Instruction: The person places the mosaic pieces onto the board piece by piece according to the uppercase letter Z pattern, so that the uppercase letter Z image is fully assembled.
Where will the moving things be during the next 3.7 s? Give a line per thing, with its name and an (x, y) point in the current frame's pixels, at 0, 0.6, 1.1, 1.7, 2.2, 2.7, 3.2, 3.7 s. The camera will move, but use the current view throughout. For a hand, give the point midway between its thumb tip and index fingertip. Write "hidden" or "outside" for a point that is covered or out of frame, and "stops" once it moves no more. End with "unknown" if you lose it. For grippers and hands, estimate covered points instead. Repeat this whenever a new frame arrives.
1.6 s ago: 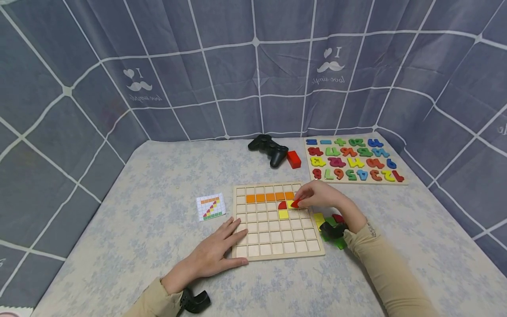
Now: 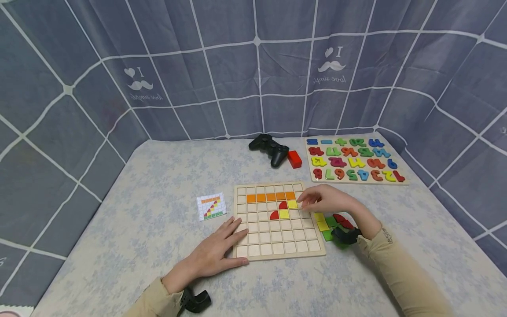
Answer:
yellow square tile: (319, 217) (319, 217) (318, 217) (319, 216) (321, 216) (286, 221) (274, 225) (275, 226)
right hand: (298, 207) (314, 213) (316, 216) (316, 218) (317, 217) (285, 218) (273, 223) (297, 217)

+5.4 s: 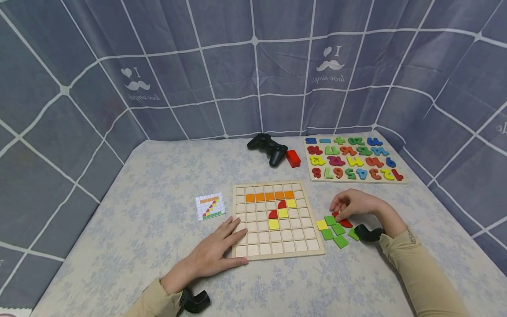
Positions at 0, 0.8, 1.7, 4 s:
red quarter-circle tile: (337, 215) hidden (263, 227) (263, 226)
right hand: (332, 216) (305, 213) (259, 228) (318, 227)

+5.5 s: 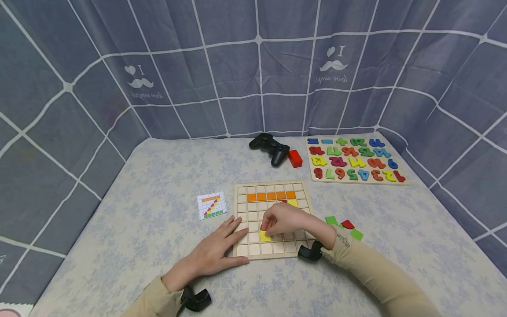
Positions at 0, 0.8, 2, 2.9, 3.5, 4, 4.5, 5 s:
red quarter-circle tile: (348, 225) (348, 225) (348, 225) (344, 220) (335, 216) (288, 219) (255, 236) (254, 238)
right hand: (262, 235) (305, 221) (343, 220) (342, 220) (330, 219) (285, 221) (253, 234) (261, 233)

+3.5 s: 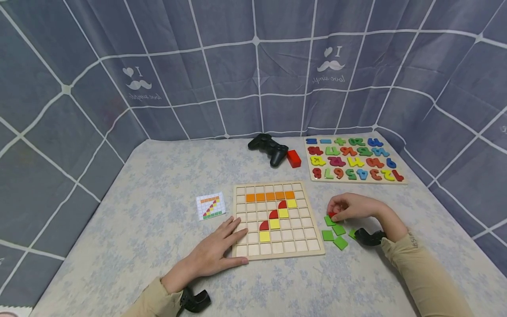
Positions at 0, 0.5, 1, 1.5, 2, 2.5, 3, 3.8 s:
red quarter-circle tile: (334, 216) (287, 219) (254, 236) stops
right hand: (329, 218) (284, 221) (252, 234) (260, 234) (298, 217) (321, 213) (325, 215) (325, 220)

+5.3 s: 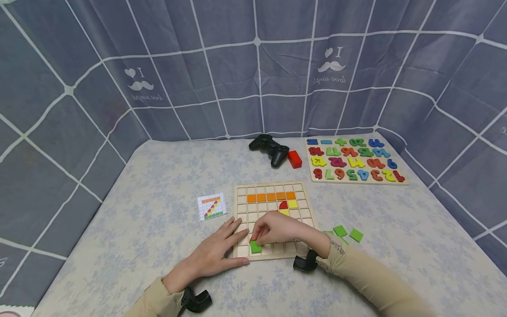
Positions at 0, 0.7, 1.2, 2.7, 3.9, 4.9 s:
green square tile: (328, 236) (328, 236) (328, 236) (328, 234) (267, 247) (266, 249)
right hand: (254, 243) (274, 244) (305, 235) (322, 234) (264, 246) (289, 238)

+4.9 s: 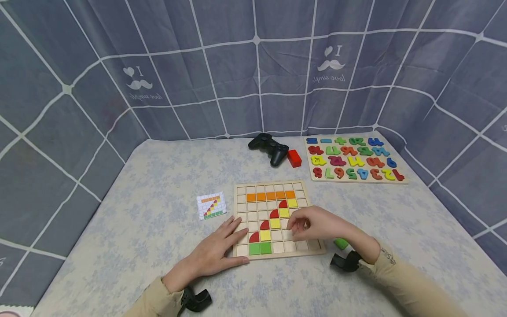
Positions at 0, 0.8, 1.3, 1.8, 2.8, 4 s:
green square tile: (340, 230) (340, 230) (339, 230) (338, 229) (329, 225) (278, 247)
right hand: (289, 237) (328, 228) (335, 226) (336, 228) (326, 225) (275, 245)

